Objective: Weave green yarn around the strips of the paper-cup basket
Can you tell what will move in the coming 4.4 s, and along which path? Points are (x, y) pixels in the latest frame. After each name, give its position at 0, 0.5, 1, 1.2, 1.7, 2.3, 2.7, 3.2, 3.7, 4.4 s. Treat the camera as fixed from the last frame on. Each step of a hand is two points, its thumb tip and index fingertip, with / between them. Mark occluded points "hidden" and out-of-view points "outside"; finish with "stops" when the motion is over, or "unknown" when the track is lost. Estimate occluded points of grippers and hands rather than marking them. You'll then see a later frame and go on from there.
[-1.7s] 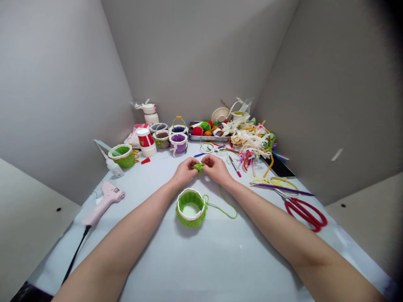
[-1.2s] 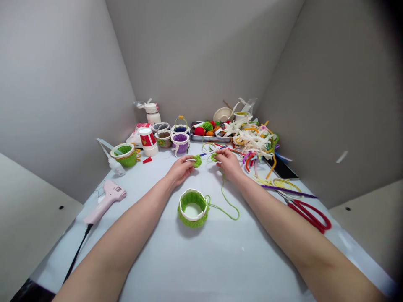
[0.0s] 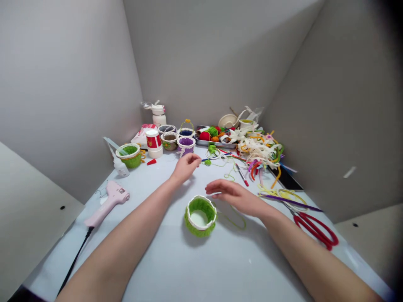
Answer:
green woven paper-cup basket: (200, 216) (201, 218) (209, 213) (210, 213) (212, 212) (214, 211) (213, 208) (215, 210) (217, 211) (219, 214)
green yarn: (229, 178) (231, 188) (233, 191) (231, 190) (229, 195) (232, 193) (231, 193) (230, 191) (233, 191) (232, 188)
left hand: (201, 160)/(201, 160) (200, 202)/(205, 204) (208, 195)/(212, 199) (209, 195)/(217, 198) (219, 196)/(222, 199) (219, 192)/(221, 195) (219, 190)/(219, 192) (219, 196)/(228, 192) (227, 195)/(227, 196) (224, 194)/(226, 198)
right hand: (219, 197)/(208, 189) (221, 217)/(221, 218) (233, 188)/(235, 188) (231, 191)/(231, 191) (231, 199)/(227, 195) (231, 204)/(225, 200) (234, 199)/(227, 201) (232, 198)/(227, 198) (235, 200)/(234, 201) (229, 196)/(233, 204)

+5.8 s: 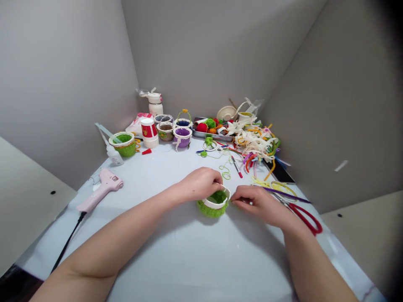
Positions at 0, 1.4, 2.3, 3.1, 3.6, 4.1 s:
green yarn: (229, 196) (229, 185) (223, 178) (230, 187) (228, 181) (229, 181)
right hand: (233, 202)/(233, 207) (232, 193)/(231, 197) (226, 195)/(227, 202) (231, 199)/(232, 204) (229, 194)/(227, 198) (232, 194)/(229, 198)

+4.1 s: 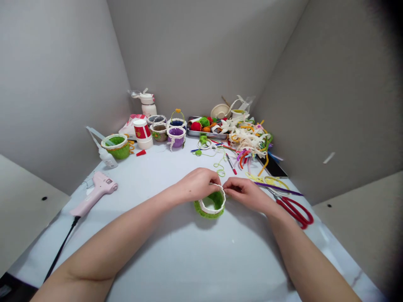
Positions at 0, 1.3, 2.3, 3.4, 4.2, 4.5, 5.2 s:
green yarn: (222, 178) (225, 185) (221, 172) (218, 171) (219, 173) stops
left hand: (218, 188)/(219, 189) (216, 180)/(213, 184) (215, 185)/(218, 185) (210, 184)/(207, 189) (213, 185)/(214, 187) (210, 183)/(213, 186) (207, 186)/(214, 187)
right hand: (225, 191)/(223, 195) (230, 187)/(229, 193) (221, 187)/(220, 193) (216, 192)/(214, 194) (220, 189)/(217, 192) (224, 184)/(221, 185) (223, 184)/(222, 187)

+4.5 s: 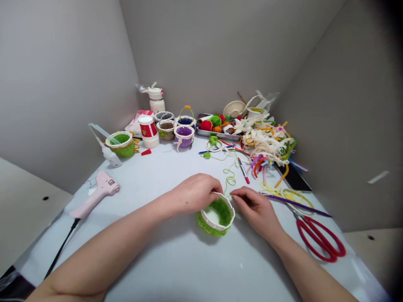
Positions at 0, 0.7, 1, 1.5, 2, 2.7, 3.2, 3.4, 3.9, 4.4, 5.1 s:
green woven paper-cup basket: (216, 216) (216, 218) (217, 217) (221, 218) (220, 219) (222, 218) stops
left hand: (218, 195)/(221, 199) (214, 199)/(223, 200) (225, 202)/(228, 200) (229, 195)/(225, 200) (223, 194)/(225, 200) (230, 197)/(226, 200) stops
right hand: (235, 197)/(231, 198) (234, 197)/(232, 199) (231, 199)/(228, 202) (238, 199)/(237, 207) (230, 199)/(230, 205) (246, 207)/(243, 213) (246, 213)/(240, 213) (247, 211)/(240, 213) (245, 215)/(238, 217) (250, 214)/(248, 220) (237, 208)/(239, 213)

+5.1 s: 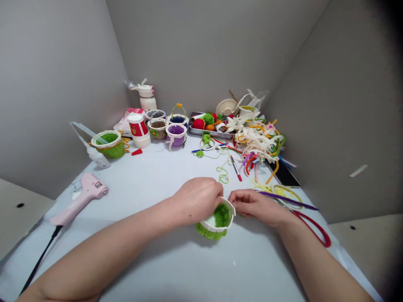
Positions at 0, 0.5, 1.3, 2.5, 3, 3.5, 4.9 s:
green woven paper-cup basket: (216, 219) (214, 211) (210, 204) (213, 208) (215, 206) (214, 208) (216, 211)
left hand: (223, 197)/(217, 201) (215, 189)/(213, 194) (217, 191)/(222, 190) (219, 188)/(220, 191) (223, 190)/(220, 192) (223, 191)/(221, 193) (227, 190)/(225, 195)
right hand: (230, 206)/(231, 211) (232, 198)/(230, 202) (227, 191)/(224, 195) (225, 190)/(226, 198) (238, 200)/(238, 207) (229, 204)/(232, 209) (233, 194)/(230, 199)

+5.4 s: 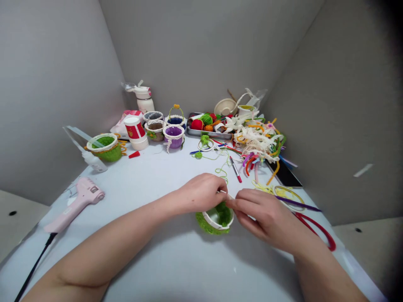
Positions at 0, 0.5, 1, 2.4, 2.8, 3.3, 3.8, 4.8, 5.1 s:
green woven paper-cup basket: (215, 217) (217, 214) (218, 215) (219, 218) (217, 219) (217, 209) (212, 205) (213, 208) (213, 208)
green yarn: (223, 178) (223, 176) (224, 175) (223, 172) (224, 175) (227, 182) (224, 180) (217, 169) (218, 170)
left hand: (224, 195)/(225, 198) (228, 195)/(223, 198) (225, 195)/(222, 198) (227, 196)/(226, 201) (223, 198)/(224, 196) (215, 186)/(216, 191) (212, 186)/(212, 188) (201, 191)/(201, 196) (201, 191)/(201, 197)
right hand: (235, 212)/(230, 214) (244, 208)/(237, 214) (243, 208)/(239, 209) (242, 209)/(239, 213) (240, 210)/(235, 213) (236, 199)/(232, 202) (230, 193)/(224, 194) (216, 187)/(217, 191) (215, 187)/(216, 191)

